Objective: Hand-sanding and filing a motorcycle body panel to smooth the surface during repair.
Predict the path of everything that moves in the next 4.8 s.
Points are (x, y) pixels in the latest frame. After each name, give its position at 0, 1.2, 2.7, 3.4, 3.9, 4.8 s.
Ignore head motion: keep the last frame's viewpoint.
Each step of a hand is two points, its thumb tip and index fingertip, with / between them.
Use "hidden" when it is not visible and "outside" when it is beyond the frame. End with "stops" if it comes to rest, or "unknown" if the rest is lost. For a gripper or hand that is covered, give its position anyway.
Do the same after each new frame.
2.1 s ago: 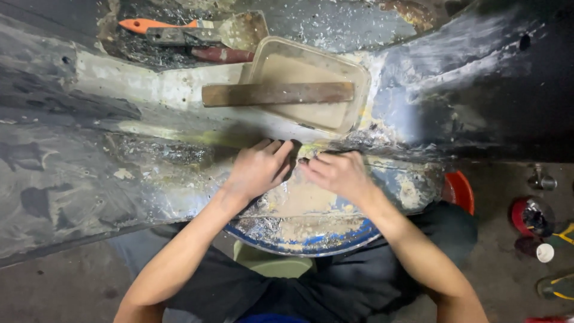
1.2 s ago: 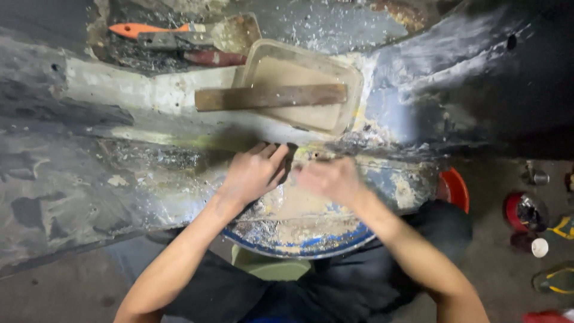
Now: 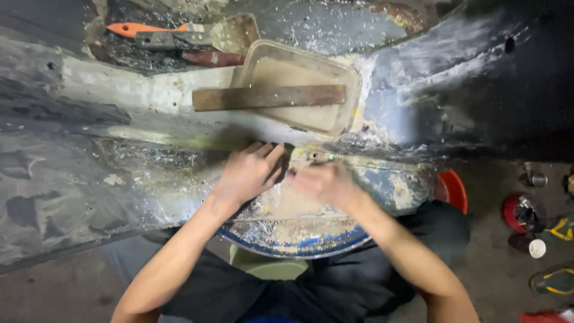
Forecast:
short reddish-brown sandpaper roll: (291, 173) (292, 171) (284, 191) (322, 153) (322, 169) (323, 170)
right hand: (289, 181)/(303, 189) (296, 173)/(310, 183) (287, 182)/(299, 188) (319, 157)/(327, 171) (321, 170)/(331, 181) (321, 171)/(329, 184)

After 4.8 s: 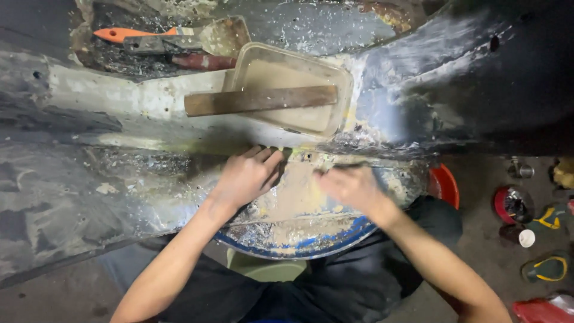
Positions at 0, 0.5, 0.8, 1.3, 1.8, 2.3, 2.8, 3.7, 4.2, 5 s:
short reddish-brown sandpaper roll: (318, 172) (318, 195) (335, 166) (322, 196) (312, 211) (301, 190) (306, 162) (289, 180) (276, 200) (273, 200)
left hand: (279, 170)/(275, 164) (278, 171)/(275, 163) (277, 170)/(275, 163) (277, 171)/(275, 164) (278, 171)/(275, 162) (278, 172)/(275, 162) (279, 174)/(279, 167) (270, 173)/(263, 172) (254, 183)/(257, 155) (261, 172)/(260, 167)
right hand: (316, 173)/(325, 186) (314, 197)/(322, 203) (335, 166)/(348, 176) (323, 197)/(332, 201) (314, 214)/(317, 216) (298, 197)/(304, 199) (303, 167)/(316, 177) (287, 185)/(298, 184) (276, 200)/(284, 205) (276, 199)/(282, 207)

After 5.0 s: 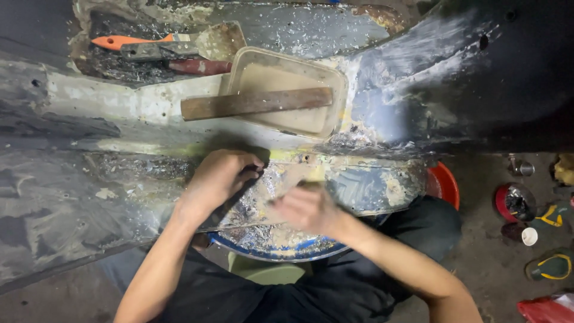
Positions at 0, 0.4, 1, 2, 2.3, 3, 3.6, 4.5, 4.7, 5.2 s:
short reddish-brown sandpaper roll: (272, 203) (271, 206) (281, 189) (285, 174) (281, 171) (266, 199) (287, 175) (273, 202) (286, 177) (289, 171)
right hand: (274, 202)/(281, 209) (271, 203)/(282, 214) (281, 186)/(293, 196) (282, 177)/(293, 185) (282, 174)/(291, 176) (265, 200)/(275, 205) (283, 177)/(298, 184) (270, 207)/(286, 217) (288, 176)/(302, 191) (291, 170)/(303, 186)

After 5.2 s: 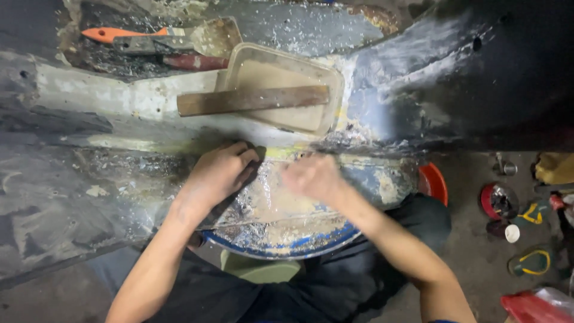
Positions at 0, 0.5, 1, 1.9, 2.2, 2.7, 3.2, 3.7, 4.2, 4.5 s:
short reddish-brown sandpaper roll: (285, 168) (268, 208) (272, 188) (274, 191) (282, 172) (275, 197) (270, 206) (276, 184) (282, 164) (276, 183)
left hand: (251, 170)/(256, 160) (251, 170)/(255, 158) (253, 168)/(252, 159) (254, 168)/(256, 157) (253, 168)/(255, 157) (254, 168)/(256, 159) (253, 169)/(255, 160) (261, 177)/(260, 169) (265, 179)/(262, 172) (265, 182)/(261, 175)
right hand: (288, 167)/(299, 182) (268, 212)/(285, 216) (269, 187)/(287, 194) (273, 194)/(289, 198) (279, 177)/(296, 185) (280, 202)/(297, 207) (273, 207)/(288, 216) (279, 184)/(293, 194) (283, 171)/(297, 178) (275, 182)/(291, 193)

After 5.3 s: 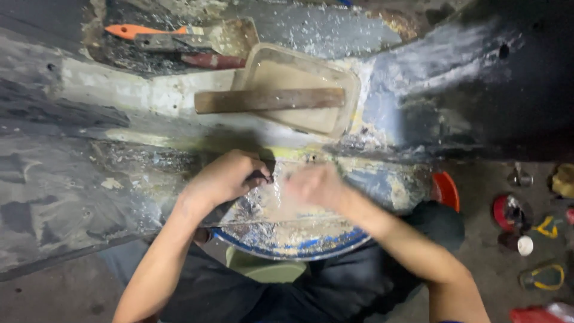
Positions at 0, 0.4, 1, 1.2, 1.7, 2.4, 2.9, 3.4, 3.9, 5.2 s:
short reddish-brown sandpaper roll: (288, 178) (285, 188) (283, 195) (290, 173) (297, 165) (294, 162) (288, 178) (274, 205) (293, 172) (324, 193)
long dark red sanding stick: (260, 177) (264, 169) (266, 166) (266, 169) (266, 161) (266, 166) (267, 168) (266, 168) (267, 169) (255, 181)
left hand: (264, 181)/(264, 180) (269, 173)/(265, 171) (271, 176)/(274, 164) (273, 177)/(272, 172) (273, 174)/(268, 167) (272, 178)/(269, 169) (271, 179)/(269, 170) (271, 178)/(267, 170) (272, 178)/(270, 171) (320, 202)/(314, 194)
right hand: (285, 183)/(303, 194) (281, 197)/(299, 206) (284, 193)/(297, 204) (292, 172)/(307, 185) (295, 171)/(308, 179) (293, 171)/(306, 180) (300, 165)/(303, 185) (276, 210)/(291, 217) (292, 177)/(311, 189) (321, 181)/(324, 177)

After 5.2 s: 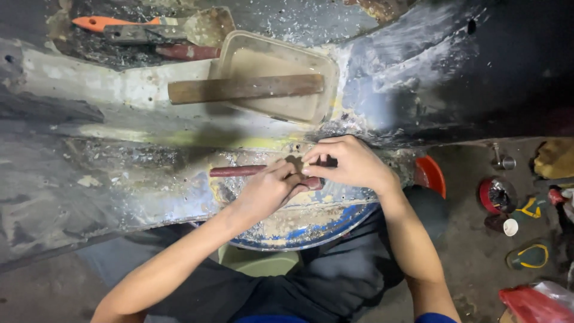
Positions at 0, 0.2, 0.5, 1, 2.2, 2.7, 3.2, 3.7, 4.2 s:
short reddish-brown sandpaper roll: (310, 182) (293, 181) (309, 190) (292, 153) (305, 172) (321, 183) (327, 203) (309, 177) (297, 159)
long dark red sanding stick: (239, 170) (232, 168) (230, 161) stops
left hand: (307, 191)/(300, 183) (285, 187)/(285, 182) (294, 198)/(296, 188) (281, 162)/(274, 156) (300, 180)/(302, 177) (313, 193)/(312, 190) (319, 204)/(311, 205) (300, 186)/(299, 184) (288, 172)/(287, 167)
right hand: (305, 169)/(308, 164) (312, 163)/(310, 161) (311, 162)/(312, 159) (312, 161)/(311, 160) (309, 154)/(309, 153) (310, 156)/(312, 155) (313, 156)/(316, 155) stops

